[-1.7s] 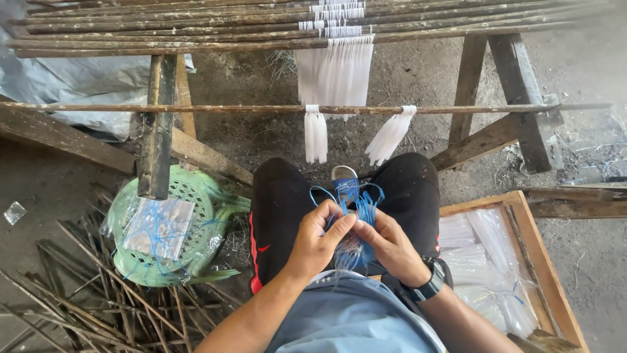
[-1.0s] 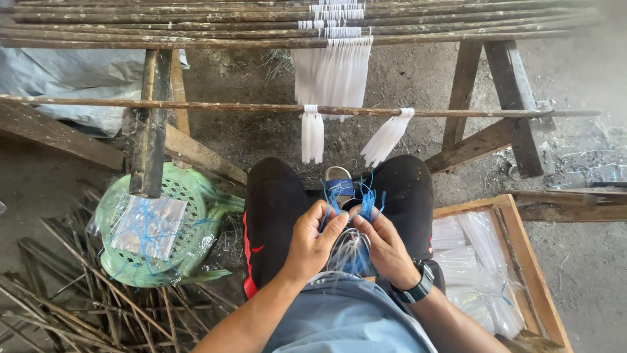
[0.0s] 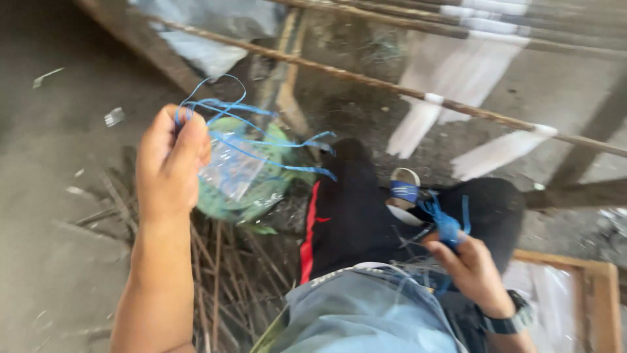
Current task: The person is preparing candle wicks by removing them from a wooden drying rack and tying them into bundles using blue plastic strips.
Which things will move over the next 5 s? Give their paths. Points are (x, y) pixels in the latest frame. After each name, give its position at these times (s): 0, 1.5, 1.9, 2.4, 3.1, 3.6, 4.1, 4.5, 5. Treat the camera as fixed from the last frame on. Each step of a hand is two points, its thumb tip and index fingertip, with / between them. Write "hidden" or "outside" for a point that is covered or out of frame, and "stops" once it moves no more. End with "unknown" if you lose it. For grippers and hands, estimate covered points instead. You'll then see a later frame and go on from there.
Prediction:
small bunch of blue plastic strips: (220, 123) (246, 159) stops
large bunch of blue plastic strips: (446, 227) (443, 226) (446, 226) (465, 215) (461, 215) (445, 219) (451, 229) (443, 223) (454, 226)
left hand: (202, 122)/(199, 133) (225, 157)/(215, 161) (379, 220)/(386, 216) (464, 220)/(462, 228) (449, 204)/(451, 214) (428, 187)/(427, 201) (332, 136)/(345, 153) (433, 234)/(432, 224) (347, 146)/(354, 159)
right hand: (428, 246)/(425, 251) (429, 239)/(424, 244) (431, 239)/(414, 245) (428, 239)/(441, 261) (444, 237)/(419, 243) (439, 236)/(416, 247) (441, 236)/(424, 253) (439, 235)/(432, 257) (447, 234)/(440, 260)

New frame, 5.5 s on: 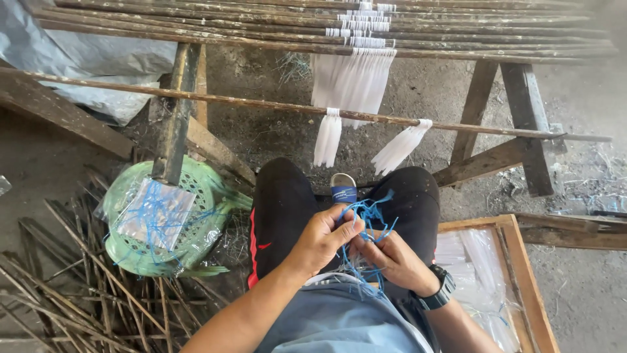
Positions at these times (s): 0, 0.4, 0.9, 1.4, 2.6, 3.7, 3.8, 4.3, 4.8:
large bunch of blue plastic strips: (361, 218) (300, 196) (360, 221) (302, 183) (320, 199) (337, 219) (303, 205) (66, 173) (147, 207)
bunch of thin clear plastic strips: (355, 263) (360, 266) (358, 265) (362, 266) (355, 264) (346, 267) (353, 267) (345, 268) (343, 271)
left hand: (359, 222)/(351, 229) (235, 163)/(244, 172) (354, 227)/(355, 226) (284, 173)/(286, 180) (315, 184)/(318, 197) (338, 215)/(336, 215) (289, 196)/(292, 192) (73, 188)/(69, 193) (144, 207)/(123, 197)
right hand: (359, 240)/(357, 261) (364, 241)/(357, 261) (361, 241)/(354, 260) (364, 241)/(357, 262) (351, 240)/(370, 258) (346, 246)/(365, 260) (351, 244)/(366, 259) (340, 245)/(343, 265) (339, 246)/(342, 267)

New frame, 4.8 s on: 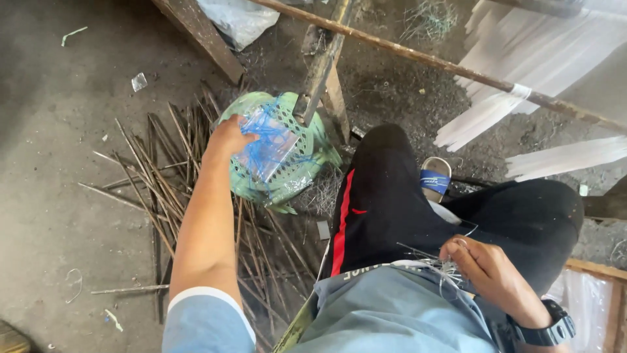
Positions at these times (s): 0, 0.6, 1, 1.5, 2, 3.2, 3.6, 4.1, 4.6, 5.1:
bunch of thin clear plastic strips: (446, 270) (449, 263) (452, 265) (454, 256) (470, 242) (457, 199) (461, 196) (311, 202) hidden hidden
single thin clear plastic strip: hidden hidden hidden hidden hidden hidden hidden (446, 238) (446, 238) (461, 216)
left hand: (257, 135)/(240, 119) (240, 124)/(229, 116) (268, 133)/(239, 114) (280, 143)/(267, 108) (385, 196)/(366, 145) (453, 230)/(443, 212) (449, 204)/(444, 207) (307, 211)/(308, 212) (303, 198)/(303, 201) (313, 202)/(305, 194)
right hand: (451, 243)/(444, 264) (468, 240)/(451, 259) (468, 241)/(451, 262) (471, 235)/(452, 253) (494, 231)/(469, 239) (511, 221)/(462, 209) (519, 221)/(471, 207) (524, 226)/(527, 207) (457, 235)/(454, 218) (467, 215)/(461, 215)

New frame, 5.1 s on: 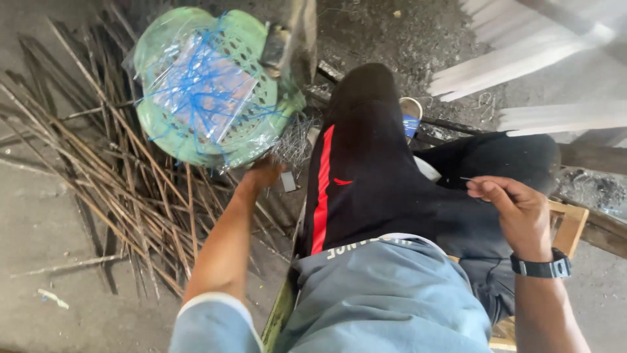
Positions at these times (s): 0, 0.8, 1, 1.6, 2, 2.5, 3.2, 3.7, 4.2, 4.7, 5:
single thin clear plastic strip: (466, 179) (394, 166) hidden hidden hidden hidden hidden hidden hidden hidden hidden
small clear plastic bag: hidden hidden hidden hidden hidden hidden hidden hidden (160, 68) (131, 79) (220, 146)
left hand: (285, 160)/(273, 149) (391, 166)/(389, 167) (312, 160)/(307, 164) (314, 153)/(307, 151) (433, 194)/(432, 179) (401, 128)/(395, 103) (441, 247)/(416, 244) (188, 96)/(192, 101) (154, 69)/(154, 70) (113, 68)/(133, 83) (226, 101)/(232, 126)
right hand: (481, 184)/(472, 182) (478, 167)/(458, 151) (553, 172)/(549, 158) (508, 201)/(505, 201) outside (558, 210)/(560, 195) (492, 212)/(544, 185) (491, 195)/(516, 174) (478, 183)/(494, 160) (485, 177)/(500, 162) (493, 192)/(494, 173)

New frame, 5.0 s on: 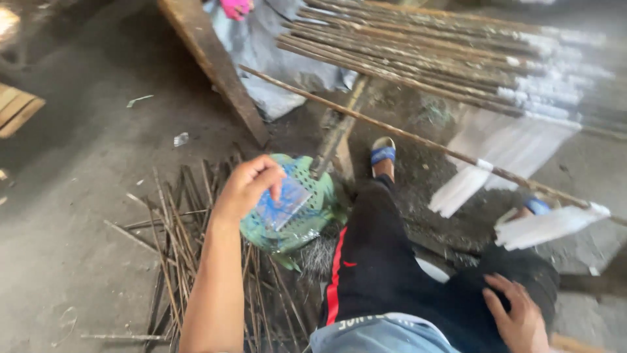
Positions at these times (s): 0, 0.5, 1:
small clear plastic bag: (277, 191) (473, 273) (510, 287)
left hand: (284, 173)/(284, 185) (470, 304)/(456, 299) (486, 295)/(497, 265)
right hand: (485, 291)/(487, 277) (499, 289)/(481, 285) (543, 296)/(521, 282)

